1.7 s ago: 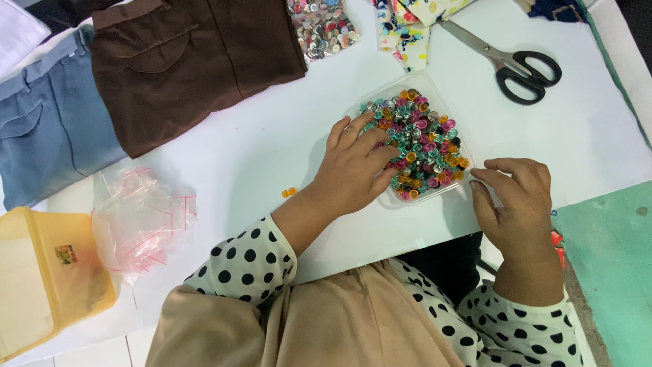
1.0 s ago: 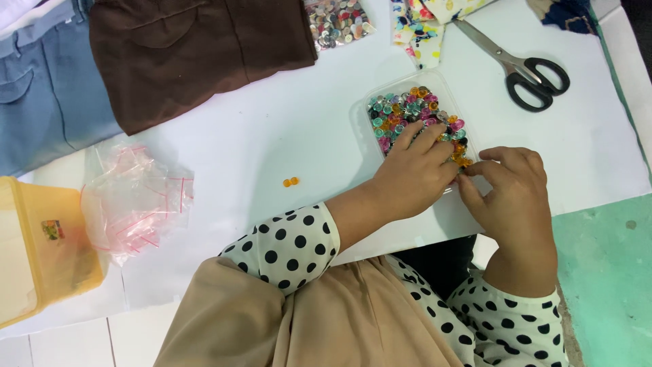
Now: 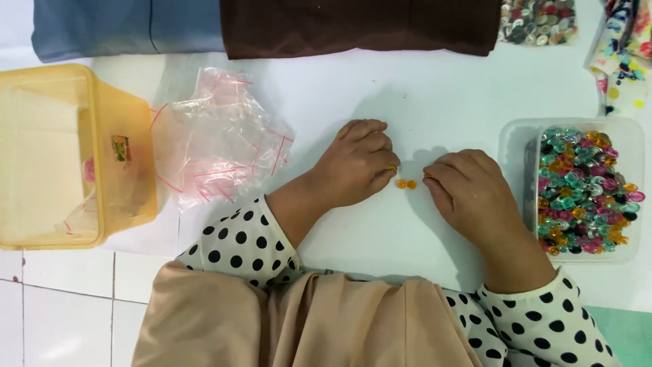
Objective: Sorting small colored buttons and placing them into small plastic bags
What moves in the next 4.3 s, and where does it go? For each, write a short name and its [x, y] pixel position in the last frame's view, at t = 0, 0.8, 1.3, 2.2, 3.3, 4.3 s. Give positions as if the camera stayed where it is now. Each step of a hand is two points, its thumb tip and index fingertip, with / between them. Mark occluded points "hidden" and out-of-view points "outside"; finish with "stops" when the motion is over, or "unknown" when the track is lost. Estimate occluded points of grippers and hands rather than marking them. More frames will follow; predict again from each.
orange button: [394, 168] [402, 184] [396, 181] [386, 176] stops
orange button: [494, 220] [414, 183] [415, 181] stops
left hand: [394, 168]/[392, 164] [400, 189]/[397, 177] [467, 224]/[466, 208] [558, 205]/[552, 204] [519, 180]/[525, 194] [365, 158]/[360, 165]
right hand: [427, 173]/[430, 172] [420, 186]/[421, 181] [508, 215]/[510, 205] [596, 212]/[609, 212] [621, 222]/[630, 222] [405, 172]/[404, 166]

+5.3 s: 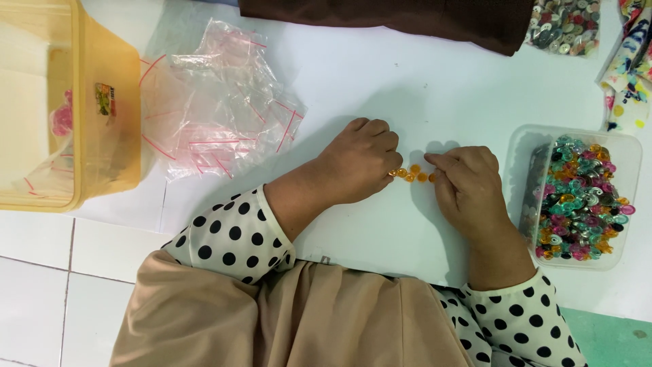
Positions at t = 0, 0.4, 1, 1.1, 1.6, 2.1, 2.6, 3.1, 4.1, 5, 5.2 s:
left hand: [386, 173]/[389, 164] [387, 176]/[391, 163] [388, 179]/[396, 163] [389, 180]/[399, 162] [422, 201]/[432, 184] [541, 231]/[553, 227] [535, 205]/[526, 207] [550, 216]/[549, 218] [392, 130]/[390, 144] [391, 152]/[396, 155] [393, 155]/[398, 154]
right hand: [442, 165]/[427, 159] [453, 170]/[439, 159] [457, 170]/[443, 160] [457, 170]/[441, 162] [509, 218]/[488, 211] [557, 237]/[582, 226] [599, 243]/[605, 226] [576, 227]/[594, 227] [439, 152]/[439, 150] [446, 163]/[436, 154] [449, 164]/[438, 158]

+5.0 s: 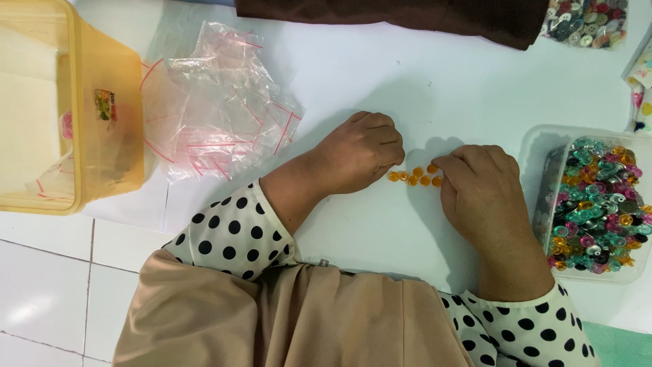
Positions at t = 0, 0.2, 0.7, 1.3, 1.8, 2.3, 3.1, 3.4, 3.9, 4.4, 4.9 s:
orange button: hidden hidden hidden hidden hidden hidden hidden hidden [588, 269] [445, 167] [425, 173]
orange button: hidden hidden hidden hidden hidden hidden hidden hidden [454, 177] [384, 155] [385, 164]
left hand: [391, 158]/[395, 161] [393, 161]/[398, 161] [398, 169]/[405, 169] [392, 167]/[403, 170] [396, 163]/[405, 167] [398, 164]/[410, 171] [590, 187]/[583, 193] [574, 173]/[572, 189] [443, 175]/[451, 174] [379, 157]/[380, 151] [377, 159]/[379, 156]
right hand: [449, 170]/[439, 161] [451, 171]/[440, 165] [454, 172]/[439, 172] [446, 175]/[429, 169] [446, 175]/[432, 172] [480, 188]/[471, 180] [618, 227]/[629, 230] [606, 244]/[614, 243] [603, 281]/[607, 281] [448, 167]/[445, 162] [425, 171]/[423, 165]

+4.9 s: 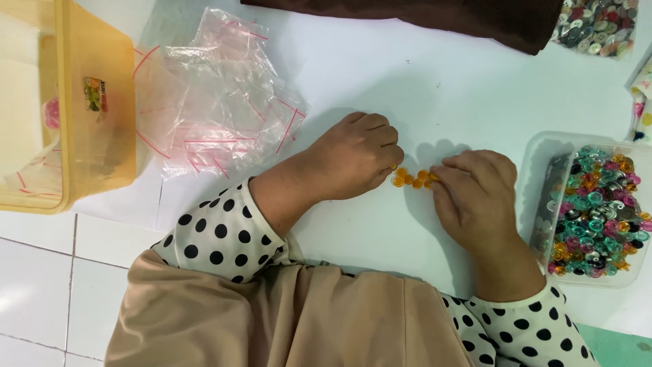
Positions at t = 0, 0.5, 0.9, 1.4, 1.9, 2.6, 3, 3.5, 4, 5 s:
orange button: [434, 176] [410, 170] stops
left hand: [386, 161]/[388, 157] [384, 165]/[388, 159] [381, 171]/[388, 161] [383, 177]/[391, 165] [383, 182]/[399, 164] [404, 179]/[409, 173] [403, 178]/[409, 172] [405, 176]/[410, 175] [403, 177]/[410, 173] [399, 160]/[407, 160]
right hand: [436, 174]/[435, 169] [421, 165]/[419, 158] [461, 162]/[440, 158] [469, 165]/[446, 163] [471, 169]/[444, 165] [470, 169]/[447, 167] [469, 169]/[446, 167] [471, 170]/[448, 170] [467, 172]/[444, 170] [465, 171]/[442, 166]

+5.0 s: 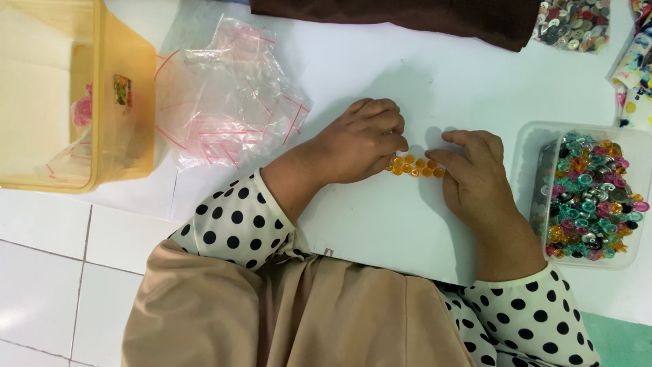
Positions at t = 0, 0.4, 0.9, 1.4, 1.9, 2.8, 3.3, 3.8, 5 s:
small clear zip bag: hidden [293, 120] [293, 120] [296, 121] [361, 129] [398, 138] [404, 143] stops
left hand: [392, 150]/[400, 149] [399, 208]/[412, 190] [278, 263]/[283, 249] [273, 271]/[276, 259] [302, 190]/[319, 184] [388, 124]/[395, 98] [417, 155]/[420, 105] [407, 150]/[417, 109] [414, 156]/[416, 109]
right hand: [454, 157]/[433, 154] [445, 159]/[439, 146] [295, 164]/[288, 143] [281, 147]/[276, 127] [354, 173]/[359, 152] [419, 141]/[418, 138] [417, 145]/[417, 143] [419, 146]/[419, 135] [435, 135]/[436, 125]

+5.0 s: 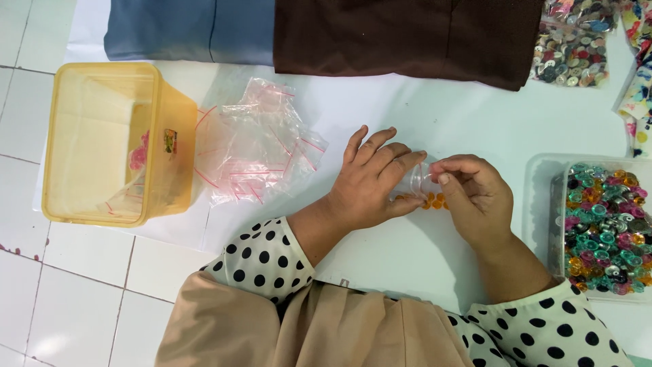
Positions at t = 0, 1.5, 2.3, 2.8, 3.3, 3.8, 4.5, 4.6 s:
small clear zip bag: [416, 178] [409, 198] [395, 181] [406, 197] [387, 173] [395, 180] [390, 173] [382, 164]
left hand: [424, 194]/[422, 154] [425, 220]/[431, 174] [412, 203]/[413, 156] [419, 220]/[427, 173] [406, 198]/[404, 148] [408, 196]/[415, 156] [406, 197]/[409, 150] [402, 191]/[400, 139]
right hand: [442, 175]/[443, 166] [440, 199]/[435, 198] [438, 203]/[435, 205] [434, 201]/[432, 195] [420, 213]/[422, 206] [425, 211]/[427, 203] [434, 191]/[430, 185] [420, 202]/[416, 194]

